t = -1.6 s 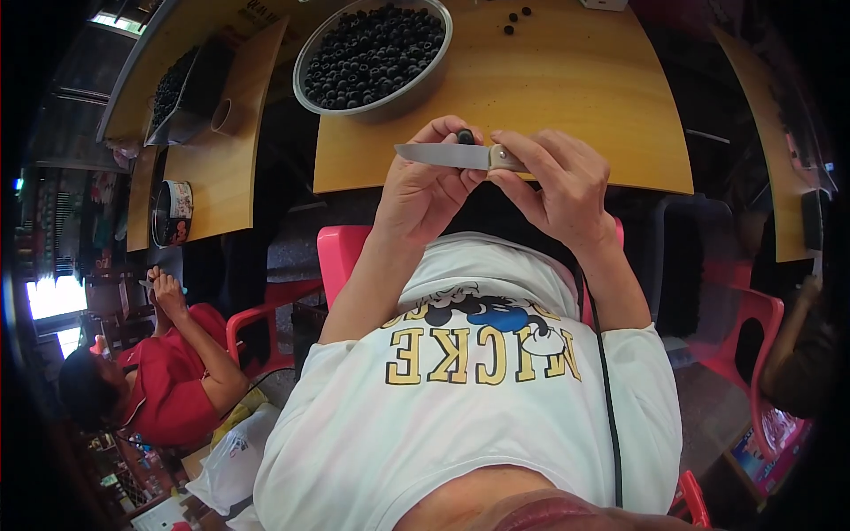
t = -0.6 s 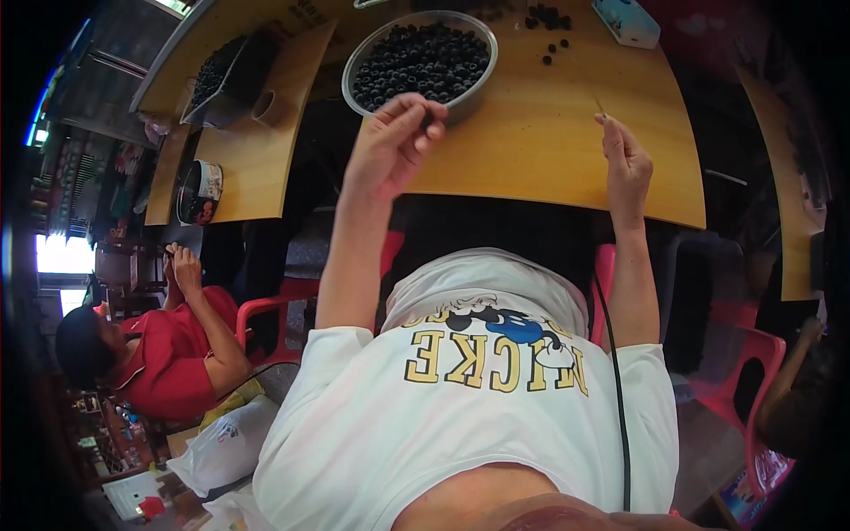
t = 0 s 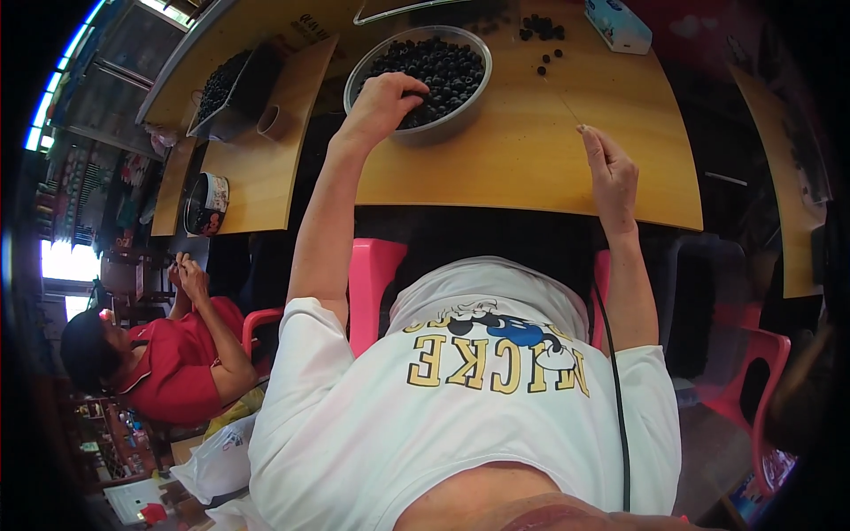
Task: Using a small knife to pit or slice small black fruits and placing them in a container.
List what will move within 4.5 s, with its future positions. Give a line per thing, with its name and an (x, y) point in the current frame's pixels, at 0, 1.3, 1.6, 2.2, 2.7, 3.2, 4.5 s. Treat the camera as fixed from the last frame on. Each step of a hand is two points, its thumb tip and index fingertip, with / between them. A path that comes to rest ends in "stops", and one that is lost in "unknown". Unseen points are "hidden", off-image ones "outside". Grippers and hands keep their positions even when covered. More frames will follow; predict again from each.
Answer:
small knife with pale handle: (579, 126) (520, 200) (516, 173) (516, 170) (575, 123) (572, 127) (551, 138)
small black fruit: hidden (525, 163) (503, 154) (497, 154) (488, 160) hidden hidden
left hand: (418, 98)/(423, 86) (507, 159)/(521, 150) (485, 151)/(498, 143) (479, 152)/(490, 146) (472, 152)/(486, 143) (421, 73)/(429, 68) (486, 150)/(499, 145)
right hand: (587, 134)/(586, 129) (535, 183)/(539, 171) (527, 186)/(535, 160) (528, 184)/(535, 158) (585, 137)/(590, 125) (580, 138)/(584, 132) (564, 152)/(567, 137)

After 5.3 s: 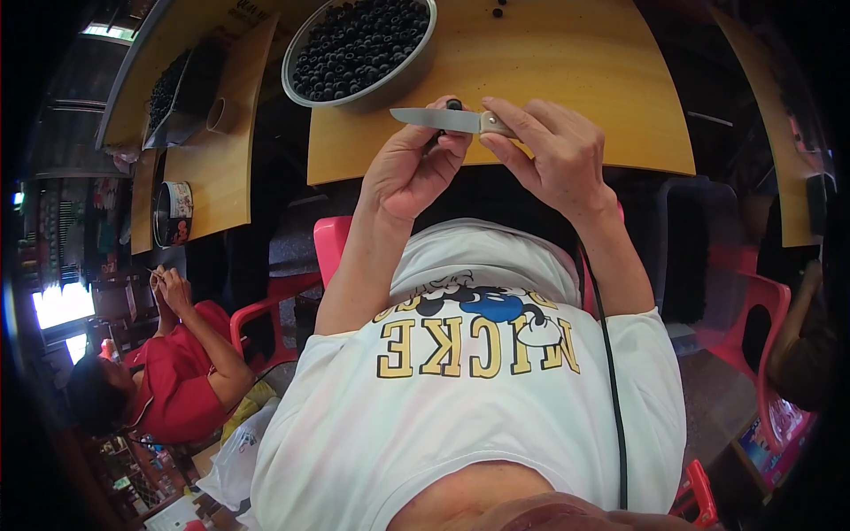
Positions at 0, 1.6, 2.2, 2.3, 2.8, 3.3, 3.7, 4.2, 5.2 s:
small knife with pale handle: (473, 122) (555, 61) (558, 53) (556, 56) (541, 67) (476, 135) (473, 126) (474, 123) (541, 68)
small black fruit: (454, 106) outside hidden hidden hidden hidden hidden hidden hidden
small black fruit: hidden hidden hidden hidden (463, 78) (456, 104) (455, 110) (449, 108) (451, 120)
left hand: (430, 105)/(447, 101) outside (397, 39)/(404, 27) (405, 42)/(409, 31) (440, 78)/(453, 65) (434, 102)/(452, 89) (432, 107)/(448, 96) (426, 110)/(438, 99) (430, 119)/(448, 105)
right hand: (488, 138)/(492, 102) (568, 72)/(558, 67) (570, 65)/(549, 64) (566, 67)/(547, 67) (553, 78)/(534, 70) (494, 147)/(494, 108) (491, 141)/(494, 104) (491, 138)/(494, 103) (550, 78)/(549, 70)

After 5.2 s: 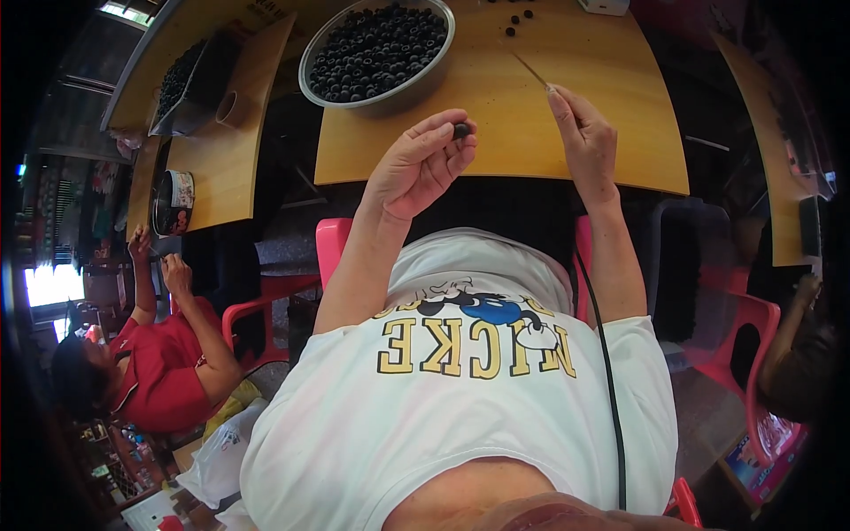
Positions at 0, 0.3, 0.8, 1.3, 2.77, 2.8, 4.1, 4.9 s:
small knife with pale handle: (547, 86) (505, 119) (477, 144) (493, 119) (592, 128) (594, 129) (574, 217) (626, 140)
small black fruit: hidden hidden hidden hidden (434, 57) (453, 68) (549, 187) (545, 223)
left hand: (441, 127)/(459, 115) (442, 128)/(451, 112) (434, 130)/(449, 118) (434, 145)/(450, 131) (427, 63)/(441, 51) (437, 73)/(453, 59) (535, 186)/(541, 166) (535, 217)/(545, 198)
right hand: (555, 97)/(554, 89) (520, 131)/(519, 108) (491, 156)/(493, 124) (514, 134)/(517, 108) (603, 143)/(600, 129) (605, 145)/(601, 131) (583, 231)/(594, 197) (626, 167)/(628, 144)

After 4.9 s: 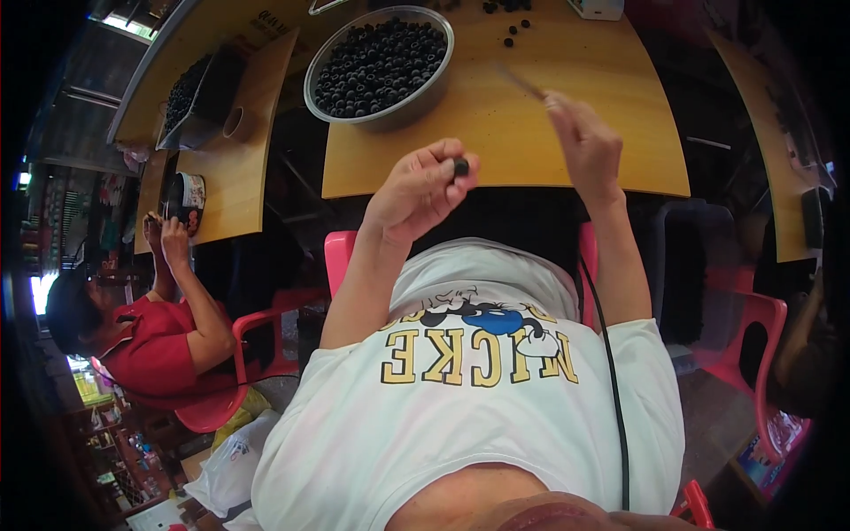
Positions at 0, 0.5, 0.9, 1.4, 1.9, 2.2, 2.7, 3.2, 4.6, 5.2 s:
small knife with pale handle: (539, 96) (554, 91) (545, 93) (538, 96) (497, 132) (519, 125) (494, 137) (502, 140) (485, 156) (558, 90)
small black fruit: hidden hidden hidden (398, 113) (463, 122) (504, 131) (494, 147) (493, 147) (465, 140) (463, 149)
left hand: (447, 162)/(459, 149) (446, 156)/(456, 150) (359, 109)/(378, 96) (385, 95)/(416, 82) (489, 133)/(483, 104) (493, 132)/(494, 107) (478, 139)/(490, 135) (480, 149)/(488, 142) (441, 142)/(459, 135) (449, 145)/(467, 140)
right hand: (542, 118)/(544, 100) (562, 103)/(561, 94) (555, 105)/(553, 97) (532, 121)/(530, 110) (511, 148)/(513, 127) (513, 144)/(513, 123) (511, 152)/(499, 131) (507, 155)/(501, 135) (499, 168)/(502, 133) (569, 102)/(567, 91)

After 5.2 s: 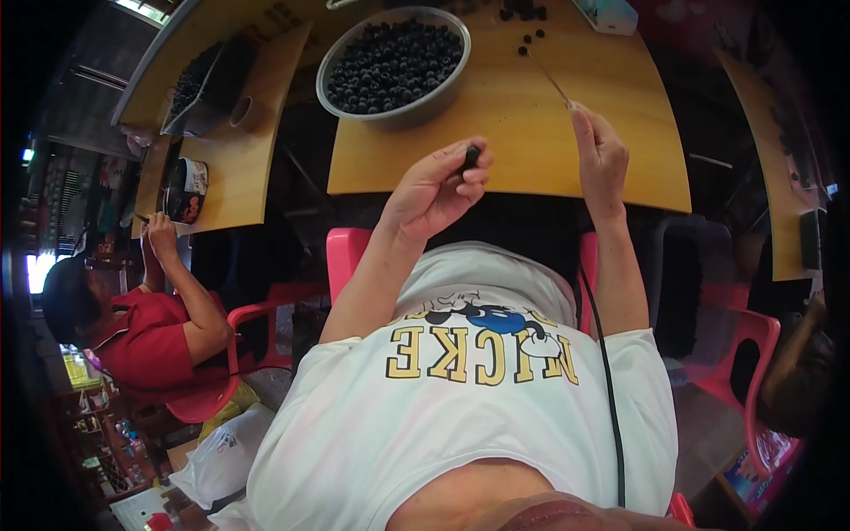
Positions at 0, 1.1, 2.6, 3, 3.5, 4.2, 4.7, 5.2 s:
small knife with pale handle: (567, 101) (569, 104) (510, 139) (551, 104) (564, 95) (557, 99) (512, 145) (507, 175)
small black fruit: hidden (520, 104) (483, 121) outside hidden hidden hidden hidden
small black fruit: hidden hidden hidden hidden hidden (442, 55) (477, 94) (511, 138)
left hand: (459, 148)/(477, 145) (496, 100)/(515, 96) (463, 124)/(480, 114) outside (389, 47)/(390, 38) (432, 62)/(444, 46) (498, 142)/(506, 132) (496, 138)/(507, 131)
right hand: (577, 113)/(576, 102) (578, 116)/(565, 100) (525, 152)/(530, 123) (562, 120)/(562, 105) (575, 112)/(572, 100) (564, 116)/(560, 104) (523, 157)/(519, 127) (528, 162)/(524, 142)

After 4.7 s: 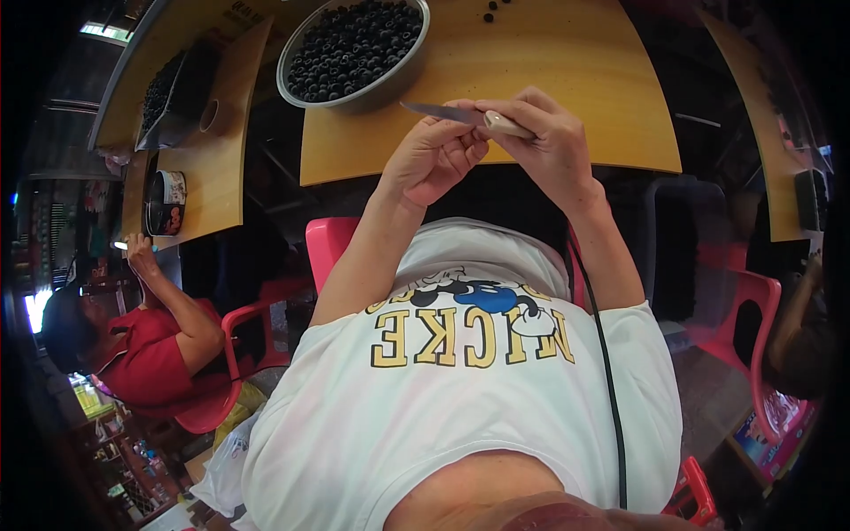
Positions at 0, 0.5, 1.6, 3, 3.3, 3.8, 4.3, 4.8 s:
small knife with pale handle: (478, 118) (475, 151) (501, 87) (517, 72) (514, 93) (468, 132) (461, 145) (448, 125)
small black fruit: (436, 69) (477, 111) (445, 114) hidden hidden hidden hidden hidden
small black fruit: hidden hidden hidden hidden (427, 94) (472, 119) (466, 120) (434, 111)
left hand: (464, 117)/(472, 105) (462, 112)/(473, 104) (432, 115)/(433, 110) (352, 41)/(356, 31) (412, 91)/(423, 83) (458, 116)/(469, 113) (451, 115)/(464, 110) (415, 112)/(428, 101)
right hand: (492, 130)/(484, 100) (498, 135)/(490, 114) (517, 102)/(522, 82) (528, 82)/(529, 75) (503, 105)/(500, 87) (486, 134)/(480, 111) (484, 136)/(474, 115) (462, 139)/(468, 112)

